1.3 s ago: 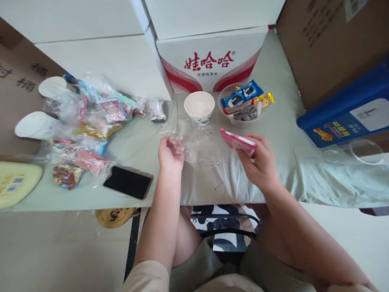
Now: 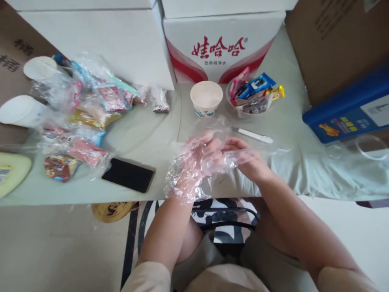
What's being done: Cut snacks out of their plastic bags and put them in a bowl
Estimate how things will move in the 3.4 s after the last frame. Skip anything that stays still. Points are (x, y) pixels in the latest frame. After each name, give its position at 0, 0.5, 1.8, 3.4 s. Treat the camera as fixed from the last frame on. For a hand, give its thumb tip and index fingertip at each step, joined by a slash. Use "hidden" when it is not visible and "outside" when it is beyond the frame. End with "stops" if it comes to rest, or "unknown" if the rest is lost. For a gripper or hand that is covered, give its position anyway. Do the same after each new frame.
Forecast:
clear plastic bag: (204, 162) (241, 151) (255, 172) (237, 157)
left hand: (199, 127)/(199, 145) (217, 139)/(214, 129) (206, 130)/(200, 140) (235, 137)/(229, 144)
right hand: (232, 153)/(225, 145) (272, 126)/(267, 130) (284, 144)/(279, 159) (255, 144)/(247, 143)

